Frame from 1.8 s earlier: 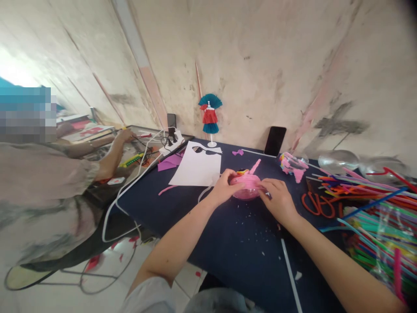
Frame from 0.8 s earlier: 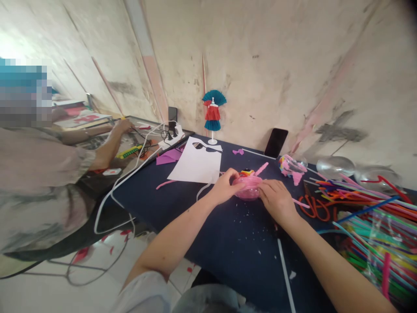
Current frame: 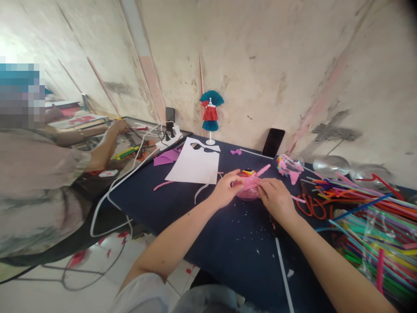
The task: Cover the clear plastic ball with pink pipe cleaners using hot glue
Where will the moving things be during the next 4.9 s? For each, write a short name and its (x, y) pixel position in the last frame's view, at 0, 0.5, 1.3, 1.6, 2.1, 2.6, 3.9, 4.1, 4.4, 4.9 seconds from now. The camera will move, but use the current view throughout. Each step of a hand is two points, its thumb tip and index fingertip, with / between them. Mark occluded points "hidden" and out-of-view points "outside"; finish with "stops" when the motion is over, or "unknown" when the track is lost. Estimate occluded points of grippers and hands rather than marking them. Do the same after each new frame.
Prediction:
black hot glue gun: hidden (283, 221) (284, 232) (278, 222) (271, 217) (270, 215) (272, 213) (274, 214) (270, 214) (273, 214)
long pink pipe cleaner: (293, 197) (283, 191) (287, 188) (286, 189) (287, 190) (285, 189) (286, 186) (287, 187) (287, 189) (287, 184)
right hand: (260, 186)/(257, 188) (286, 185)/(281, 182) (291, 243)/(282, 230) (277, 230)/(276, 223) (270, 222)/(270, 219) (269, 220)/(271, 218) (271, 220)/(274, 220) (271, 219)/(274, 220) (269, 220)/(270, 220) (272, 221)/(274, 220)

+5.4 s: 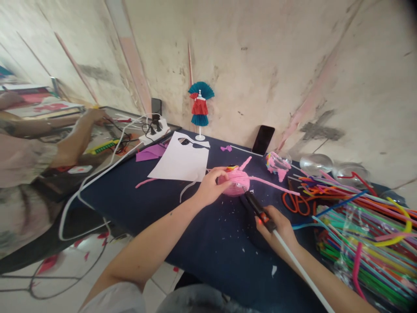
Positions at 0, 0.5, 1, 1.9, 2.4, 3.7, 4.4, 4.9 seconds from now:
black hot glue gun: (259, 211) (265, 205) (259, 208) stops
left hand: (230, 183)/(228, 182) (228, 181)/(225, 182) (230, 182)/(228, 181) (228, 186)/(229, 181) (231, 182)/(228, 181) (225, 173)/(227, 177) (231, 183)/(224, 172) (233, 184)/(224, 166)
right hand: (259, 217)/(260, 217) (267, 215)/(271, 213) (255, 189)/(250, 181) (247, 187)/(245, 192) (247, 187)/(243, 190) (246, 186)/(247, 181) stops

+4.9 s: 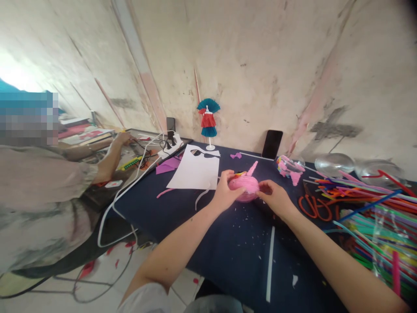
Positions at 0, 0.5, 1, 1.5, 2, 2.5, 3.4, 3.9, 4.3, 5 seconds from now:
left hand: (244, 190)/(234, 173) (244, 190)/(236, 176) (240, 188)/(236, 178) (239, 184)/(237, 178) (234, 184)/(234, 178) (234, 192)/(237, 177) (242, 190)/(237, 177) stops

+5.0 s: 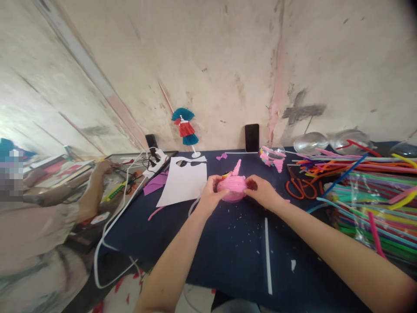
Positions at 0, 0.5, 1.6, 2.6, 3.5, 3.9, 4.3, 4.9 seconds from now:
left hand: (229, 190)/(222, 179) (229, 190)/(222, 179) (229, 190)/(222, 179) (227, 187)/(222, 179) (216, 176)/(220, 178) (221, 182)/(220, 179) (226, 186)/(221, 179) (223, 193)/(224, 182)

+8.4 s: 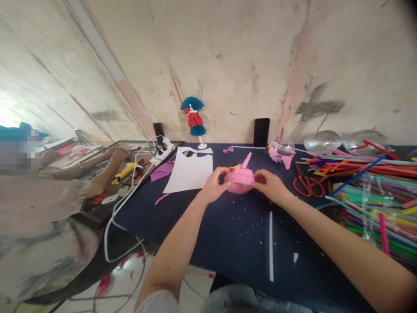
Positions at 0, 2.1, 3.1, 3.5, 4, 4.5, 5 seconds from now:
plastic ball with pink pipe cleaner covering and ears: (240, 180) (235, 176) (238, 171) stops
left hand: (230, 184)/(230, 173) (234, 181)/(216, 161) (231, 177)/(220, 162) (234, 180)/(221, 162) (228, 175)/(223, 162) (236, 180)/(220, 162) (235, 180)/(220, 162)
right hand: (252, 184)/(253, 180) (250, 182)/(249, 175) (256, 176)/(254, 179) (254, 176)/(256, 178) (254, 177)/(256, 180) stops

